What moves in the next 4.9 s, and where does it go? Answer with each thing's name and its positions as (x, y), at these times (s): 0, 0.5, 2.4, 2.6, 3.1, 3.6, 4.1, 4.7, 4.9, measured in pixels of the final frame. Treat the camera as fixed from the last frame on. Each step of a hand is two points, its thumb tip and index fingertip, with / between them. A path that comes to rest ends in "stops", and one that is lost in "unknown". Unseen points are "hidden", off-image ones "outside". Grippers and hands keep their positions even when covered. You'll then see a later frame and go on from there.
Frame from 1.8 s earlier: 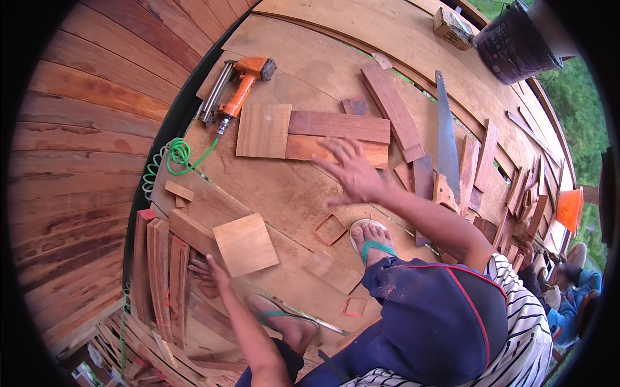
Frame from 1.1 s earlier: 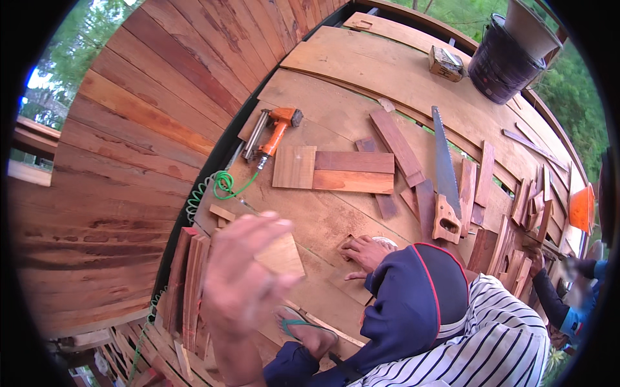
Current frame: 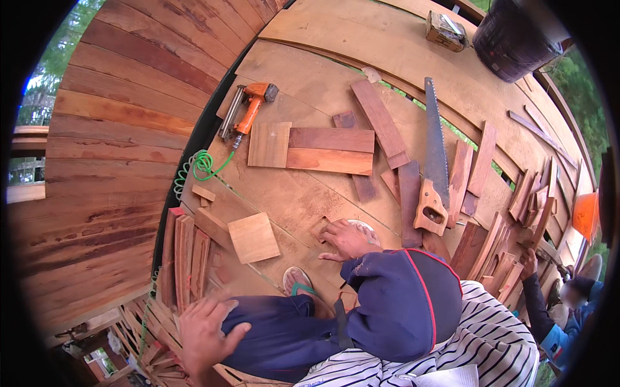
light square wooden board: (269, 144) (269, 144) (269, 144) (269, 144) (269, 144) (269, 144) (269, 144) (270, 150) (232, 154)
dark reddish-brown plank: (331, 139) (331, 139) (332, 139) (333, 139) (333, 138) (335, 138) (334, 137) (338, 151) (334, 153)
orange-brown plank: (329, 161) (329, 161) (329, 161) (329, 160) (329, 159) (330, 159) (331, 159) (335, 174) (331, 175)
small reddish square frame: (325, 230) (323, 233) (313, 210) stops
left hand: (240, 321)/(221, 316) (243, 310)/(222, 310) (265, 312)/(258, 271) unknown
right hand: (322, 257)/(322, 237) (328, 246)/(327, 233) (325, 174)/(313, 134) (325, 172)/(313, 132) (326, 172)/(316, 131) (325, 172)/(317, 129) (339, 169)/(339, 127) (343, 190)/(340, 148) (344, 190)/(336, 152)

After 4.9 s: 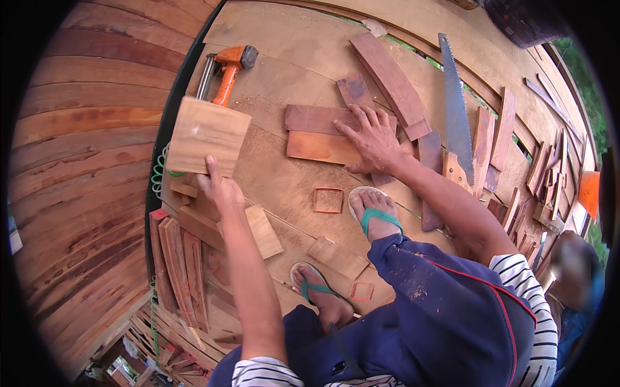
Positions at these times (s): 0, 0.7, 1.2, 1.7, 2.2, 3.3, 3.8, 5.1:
light square wooden board: (208, 137) (233, 170) (215, 169) (238, 171) (243, 170) stops
dark reddish-brown plank: (337, 121) (304, 147) (303, 147) (302, 148) (305, 147) stops
orange-brown plank: (336, 149) (307, 174) stops
left hand: (220, 151)/(209, 149) (244, 183)/(244, 183) (217, 188)/(212, 184) (228, 177)/(229, 171) (226, 173)/(236, 169) (243, 171)/(242, 165) stops
right hand: (352, 166)/(340, 119) (321, 190)/(303, 147) (323, 190)/(304, 146) (322, 189)/(303, 146) (314, 165)/(303, 145) (329, 187)/(316, 167) (329, 192)/(314, 166) (323, 187)/(305, 145)

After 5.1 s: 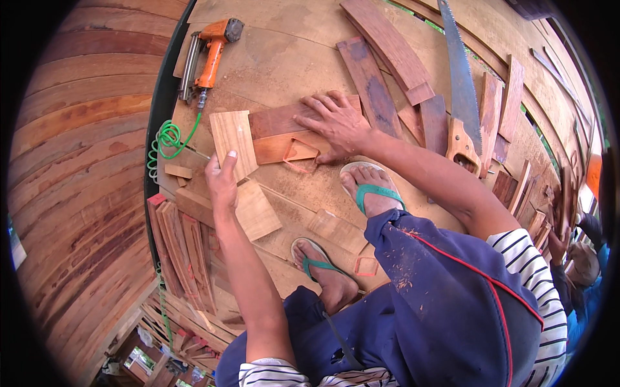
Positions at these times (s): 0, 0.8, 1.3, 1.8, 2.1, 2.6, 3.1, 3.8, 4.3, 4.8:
light square wooden board: (233, 144) (234, 143) (221, 142) (233, 147) stops
left hand: (232, 150)/(233, 143) (232, 151)/(234, 144) (214, 154)/(215, 145) (229, 157)/(230, 148) (229, 155)/(229, 146) stops

